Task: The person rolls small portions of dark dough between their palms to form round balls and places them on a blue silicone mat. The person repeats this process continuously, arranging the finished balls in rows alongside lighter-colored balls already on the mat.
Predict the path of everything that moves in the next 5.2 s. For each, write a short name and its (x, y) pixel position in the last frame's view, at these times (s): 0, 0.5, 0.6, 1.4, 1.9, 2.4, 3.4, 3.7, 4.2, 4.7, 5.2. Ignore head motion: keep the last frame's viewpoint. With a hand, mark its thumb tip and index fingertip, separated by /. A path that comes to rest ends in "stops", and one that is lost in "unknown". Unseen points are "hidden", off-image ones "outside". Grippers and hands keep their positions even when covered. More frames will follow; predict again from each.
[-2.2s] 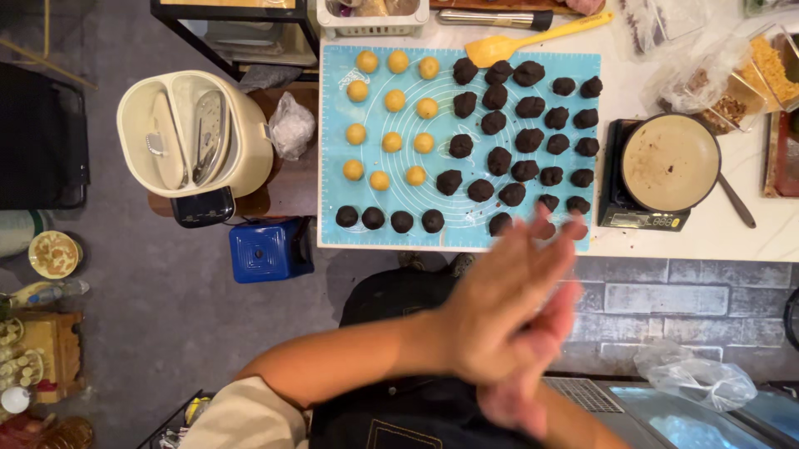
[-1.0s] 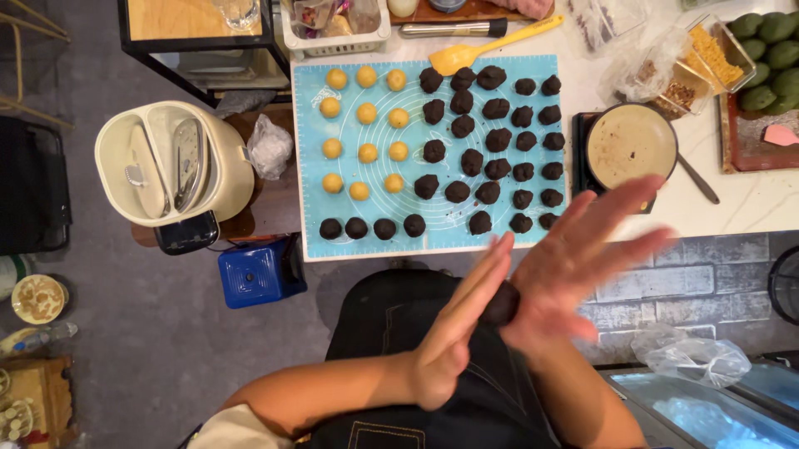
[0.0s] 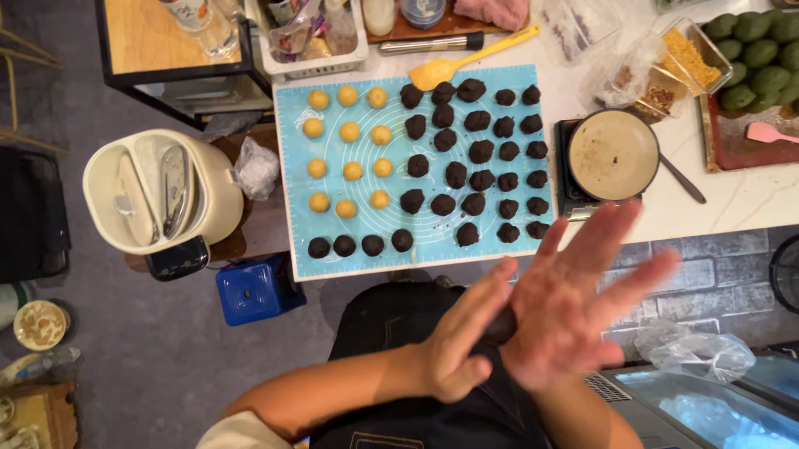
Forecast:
dark dough ball: (498, 324) (485, 290) (474, 277) (493, 290) (491, 301) (459, 298) (508, 319) (515, 335) (472, 321) (490, 317) (507, 314)
left hand: (474, 351)/(496, 264) (467, 283)/(504, 258) (446, 253)/(488, 247) (484, 312)/(492, 241) (494, 320)/(499, 272) (425, 251)/(477, 293) (455, 336)/(501, 229) (454, 339)/(500, 220) (476, 356)/(511, 247) (495, 372)/(523, 266) (514, 334)/(531, 278)
right hand: (573, 360)/(611, 265) (675, 336)/(681, 249) (673, 341)/(681, 262) (485, 312)/(505, 260) (495, 322)/(512, 275) (461, 325)/(494, 283) (583, 357)/(617, 263) (550, 392)/(583, 294) (521, 378)/(572, 263) (564, 364)/(622, 254) (682, 347)/(687, 260)

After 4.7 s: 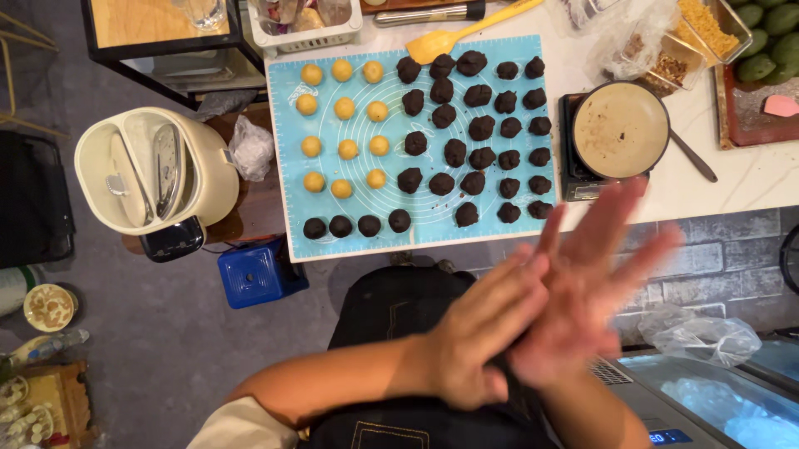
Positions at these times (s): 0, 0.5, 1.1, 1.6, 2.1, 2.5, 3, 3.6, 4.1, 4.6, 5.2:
dark dough ball: (485, 298) (503, 295) (445, 246) (478, 319) (486, 324) (494, 342) (494, 350) (442, 254) (454, 280) (468, 310) (456, 232)
left hand: (487, 353)/(520, 244) (510, 316)/(530, 258) (429, 227)/(451, 207) (484, 364)/(463, 261) (503, 362)/(489, 292) (515, 387)/(501, 309) (521, 387)/(506, 312) (418, 227)/(459, 227) (439, 220)/(451, 261) (454, 342)/(459, 275) (422, 215)/(448, 171)
right hand: (560, 346)/(626, 232) (687, 330)/(698, 239) (523, 294)/(520, 244) (482, 337)/(510, 291) (489, 331)/(517, 324) (511, 349)/(521, 344) (494, 357)/(519, 342) (455, 303)/(481, 262) (507, 302)/(508, 243) (475, 334)/(498, 278) (458, 241)/(477, 206)

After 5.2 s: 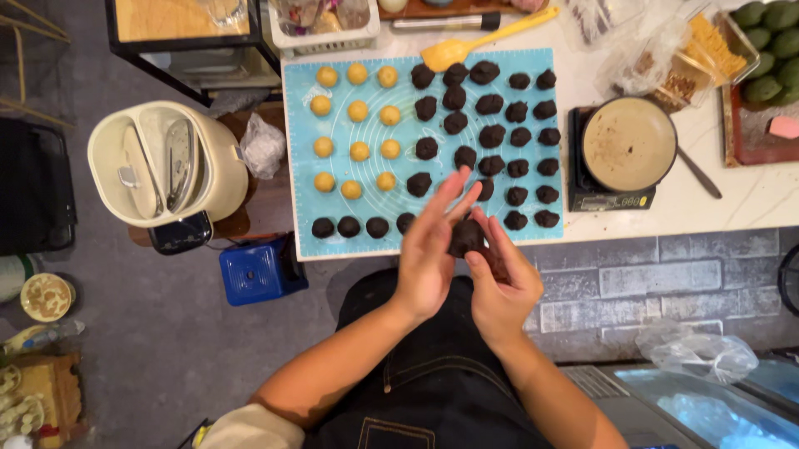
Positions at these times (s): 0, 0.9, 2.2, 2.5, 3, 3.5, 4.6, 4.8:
dark dough ball: (466, 238) (434, 258) (455, 257) (470, 253) (477, 284) hidden hidden (501, 345)
left hand: (435, 219)/(461, 178) (397, 196)/(419, 240) (438, 205)/(454, 244) (441, 212)/(474, 233) (464, 242)/(508, 218) (443, 238)/(486, 233) (475, 412)/(527, 310) (489, 369)/(506, 262)
right hand: (467, 248)/(487, 214) (499, 270)/(498, 256) (541, 298)/(534, 256) (513, 286)/(515, 250) (471, 297)/(488, 263) (462, 286)/(462, 263) (476, 355)/(492, 265) (574, 414)/(616, 295)

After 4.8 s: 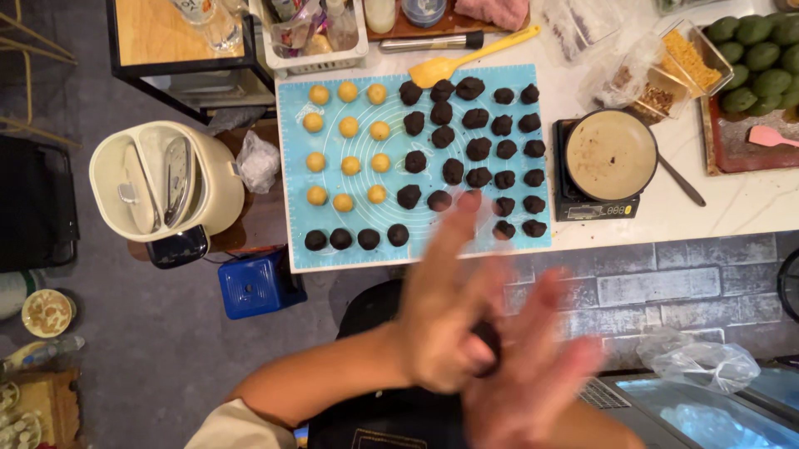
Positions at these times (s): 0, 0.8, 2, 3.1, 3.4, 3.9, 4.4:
dark dough ball: (483, 348) hidden (458, 335) hidden hidden (498, 328) hidden
left hand: (471, 371)/(487, 268) (468, 436)/(512, 343) (477, 388)/(506, 294) (506, 398)/(545, 322) (501, 380)/(529, 289) (498, 355)/(505, 267) (473, 344)/(502, 261)
right hand: (554, 414)/(592, 297) (535, 393)/(572, 288) (482, 371)/(531, 278) (535, 360)/(552, 249) (528, 344)/(548, 242) (582, 391)/(608, 285) (543, 370)/(562, 268)

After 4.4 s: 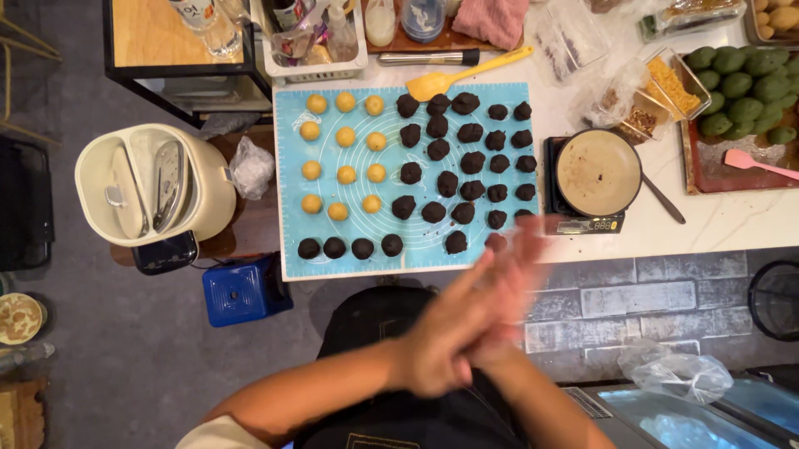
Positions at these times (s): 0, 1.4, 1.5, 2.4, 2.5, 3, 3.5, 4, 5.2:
dark dough ball: hidden hidden hidden hidden hidden hidden hidden (470, 304) (531, 340)
left hand: (469, 347)/(497, 265) (454, 355)/(477, 289) (451, 313)/(463, 251) (542, 262)/(549, 219) (518, 242)/(517, 195) (506, 380)/(516, 292) (449, 304)/(417, 219) (454, 316)/(456, 233) (552, 383)/(557, 288)
right hand: (535, 373)/(553, 274) (490, 316)/(528, 254) (480, 293)/(491, 250) (484, 304)/(515, 261) (486, 310)/(514, 267) (463, 307)/(481, 250) (494, 335)/(513, 241) (519, 333)/(538, 244) (541, 356)/(556, 275)

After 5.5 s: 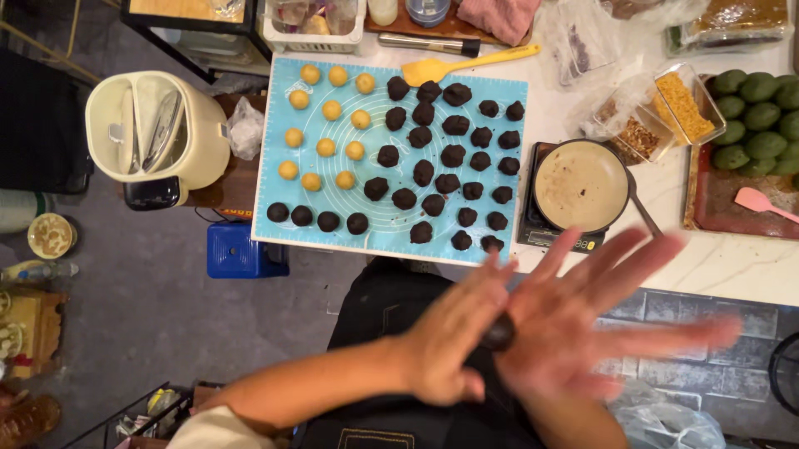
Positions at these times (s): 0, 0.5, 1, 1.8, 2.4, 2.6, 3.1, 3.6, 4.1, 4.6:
dark dough ball: (497, 332) (440, 289) (461, 307) (461, 302) (462, 297) (426, 281) (427, 238) (425, 229) (394, 234) (376, 229)
left hand: (488, 372)/(506, 255) (465, 333)/(459, 231) (439, 320)/(463, 231) (450, 325)/(449, 231) (449, 325)/(448, 227) (416, 279)/(422, 195) (410, 212)/(437, 218) (412, 229)/(428, 200) (300, 192)/(305, 171) (305, 200)/(312, 182)
right hand: (546, 356)/(607, 285) (493, 336)/(546, 247) (520, 388)/(592, 319) (511, 325)/(553, 219) (530, 330)/(550, 227) (498, 330)/(505, 223) (553, 250)/(553, 192) (459, 225)/(432, 217) (392, 250)/(388, 222) (377, 246)/(370, 216)

